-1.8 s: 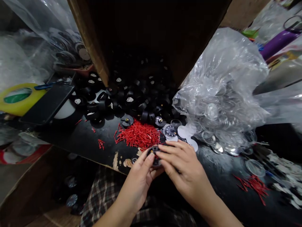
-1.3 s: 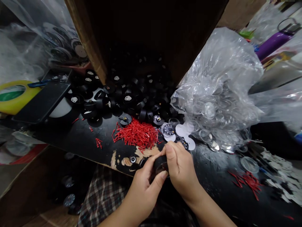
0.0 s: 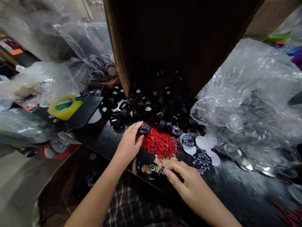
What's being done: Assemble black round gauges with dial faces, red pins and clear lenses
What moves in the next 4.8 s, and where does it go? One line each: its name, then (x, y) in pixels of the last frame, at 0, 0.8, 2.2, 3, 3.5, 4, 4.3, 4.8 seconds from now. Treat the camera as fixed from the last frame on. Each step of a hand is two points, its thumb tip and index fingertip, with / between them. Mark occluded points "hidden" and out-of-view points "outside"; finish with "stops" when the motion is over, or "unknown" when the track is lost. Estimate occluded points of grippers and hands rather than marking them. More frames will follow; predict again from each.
black round gauge housing: (144, 129) (168, 160) (167, 166) (176, 169) (164, 174) (164, 164) (170, 170) (173, 164)
black printed dial face: (188, 141) (188, 141) (186, 166) (179, 172) (166, 174) (165, 164) (172, 171) (176, 164)
left hand: (142, 135)/(144, 123) (168, 170)/(166, 148) (157, 161)/(166, 155) (174, 171)/(176, 159) (165, 175)/(165, 164) (164, 164)/(169, 160) (169, 171)/(168, 159) (176, 169)/(176, 158)
right hand: (165, 170)/(167, 180) (169, 169)/(169, 151) (181, 168)/(177, 161) (181, 165)/(183, 168) (185, 166)/(179, 165) (178, 163)/(178, 167) (183, 168)/(182, 171) (181, 169)/(180, 176)

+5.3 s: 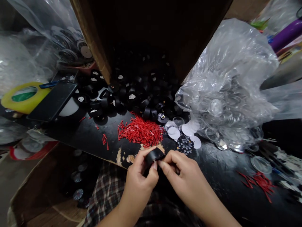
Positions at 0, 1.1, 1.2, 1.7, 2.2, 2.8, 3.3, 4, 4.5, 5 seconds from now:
black round gauge housing: (155, 157) (158, 150) (155, 149) (155, 151) (162, 164) (163, 163) (128, 180) hidden hidden hidden
black printed dial face: hidden (159, 150) (156, 149) (156, 150) (159, 156) (164, 164) hidden hidden hidden hidden
red pointer pin: (156, 161) (159, 149) (155, 149) (156, 150) (159, 156) (164, 163) hidden hidden hidden hidden
clear round lens: (178, 121) (183, 122) (181, 119) (159, 151) (163, 169) (164, 165) hidden hidden hidden hidden
black round gauge housing: (101, 118) (101, 118) (101, 118) (101, 118) (101, 118) (101, 118) (101, 118) (93, 123) (147, 159) (151, 161)
left hand: (156, 160)/(158, 151) (152, 151)/(155, 142) (149, 149)/(154, 142) (147, 150)/(154, 143) (169, 170)/(166, 148) (162, 161)/(166, 148) (128, 184)/(132, 167) (100, 123)/(90, 110) (147, 168)/(140, 143) (151, 160)/(153, 153)
right hand: (161, 161)/(165, 172) (181, 123)/(179, 124) (182, 124)/(181, 125) (168, 152)/(160, 142) (168, 145)/(166, 159) (165, 141)/(165, 156) (152, 158)/(149, 166) (138, 169)/(141, 179) (150, 157)/(149, 158) (184, 142)/(183, 133)

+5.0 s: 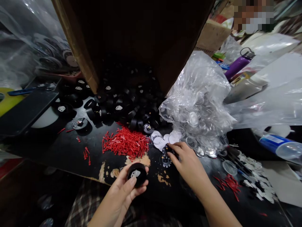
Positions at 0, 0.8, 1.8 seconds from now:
black round gauge housing: (136, 175) (136, 164) (137, 177)
black printed dial face: (169, 151) (149, 164) (138, 176)
left hand: (136, 173)/(139, 165) (127, 159)/(139, 154) (137, 178)/(139, 166)
right hand: (169, 152)/(168, 142) (151, 166)/(148, 162) (151, 167)/(148, 168)

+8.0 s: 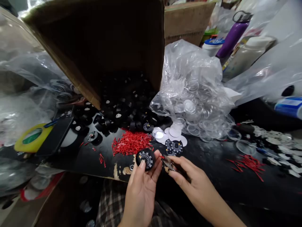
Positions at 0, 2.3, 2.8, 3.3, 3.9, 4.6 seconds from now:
black round gauge housing: (145, 160) (163, 165) (153, 164) (149, 160) (147, 161) (147, 162)
black printed dial face: (146, 160) (164, 165) (154, 164) (151, 160) (150, 160) (148, 161)
red pointer pin: (161, 158) (179, 165) (167, 161) (152, 165) (150, 165) (148, 163)
left hand: (144, 159)/(151, 153) (163, 162)/(168, 158) (151, 162)/(154, 155) (146, 162)/(146, 152) (150, 164)/(150, 159) (149, 166)/(149, 155)
right hand: (170, 170)/(164, 160) (237, 144)/(232, 134) (203, 151)/(199, 149) (156, 164)/(156, 170) (156, 165)/(157, 174) (155, 167)/(154, 172)

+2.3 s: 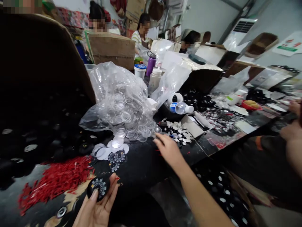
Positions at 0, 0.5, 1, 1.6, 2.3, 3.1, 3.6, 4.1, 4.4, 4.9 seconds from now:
black round gauge housing: (98, 189) (87, 194) (85, 192) (78, 196) (77, 196) (46, 211) (53, 201) (59, 193) (87, 192) (63, 204)
black printed dial face: (99, 189) (88, 194) (87, 190) (84, 192) (79, 194) (47, 211) (53, 201) (59, 192) (87, 192) (63, 204)
red pointer pin: (117, 179) (103, 182) (85, 197) (83, 198) (79, 197) (45, 212) (51, 202) (57, 194) (87, 192) (60, 206)
clear round lens: hidden hidden hidden hidden hidden hidden hidden hidden (124, 132) (93, 179)
left hand: (97, 186)/(105, 177) (83, 194)/(90, 182) (79, 197)/(82, 183) (81, 198)/(82, 190) (80, 201)/(81, 186) (24, 226)/(41, 200) unknown
right hand: (155, 140)/(153, 134) (134, 155)/(134, 154) (89, 193)/(90, 200) (90, 194)/(91, 204) (88, 197)/(86, 204) unknown

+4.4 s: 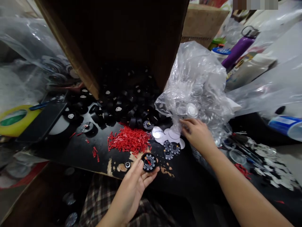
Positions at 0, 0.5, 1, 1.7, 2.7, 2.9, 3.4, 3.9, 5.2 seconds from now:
black round gauge housing: (148, 162) (139, 162) (137, 162) (153, 174) hidden hidden hidden hidden hidden
black printed dial face: (149, 162) (140, 163) (138, 162) hidden hidden hidden hidden hidden hidden
red pointer pin: (148, 162) (137, 163) (136, 162) hidden hidden hidden hidden hidden hidden
clear round lens: (184, 124) (159, 156) (158, 161) (154, 178) hidden hidden hidden hidden hidden
black round gauge housing: (89, 129) (89, 129) (89, 129) (89, 129) (92, 139) (125, 160) (134, 163) (147, 168) (133, 164)
black printed dial face: hidden hidden hidden hidden hidden (175, 150) (153, 164) (149, 170) (134, 164)
left hand: (140, 161)/(148, 154) (127, 161)/(141, 153) (128, 161)/(140, 154) (157, 178)/(157, 158) (86, 137)/(95, 132) (117, 155)/(128, 152) (128, 160)/(138, 153) (144, 167)/(148, 157) (131, 164)/(135, 156)
right hand: (183, 128)/(179, 122) (165, 155)/(160, 148) (164, 159)/(160, 150) (158, 155)/(158, 170) (163, 157)/(162, 155) (174, 151)/(175, 143) (158, 161)/(154, 154) (153, 161)/(150, 162) (150, 163)/(151, 165)

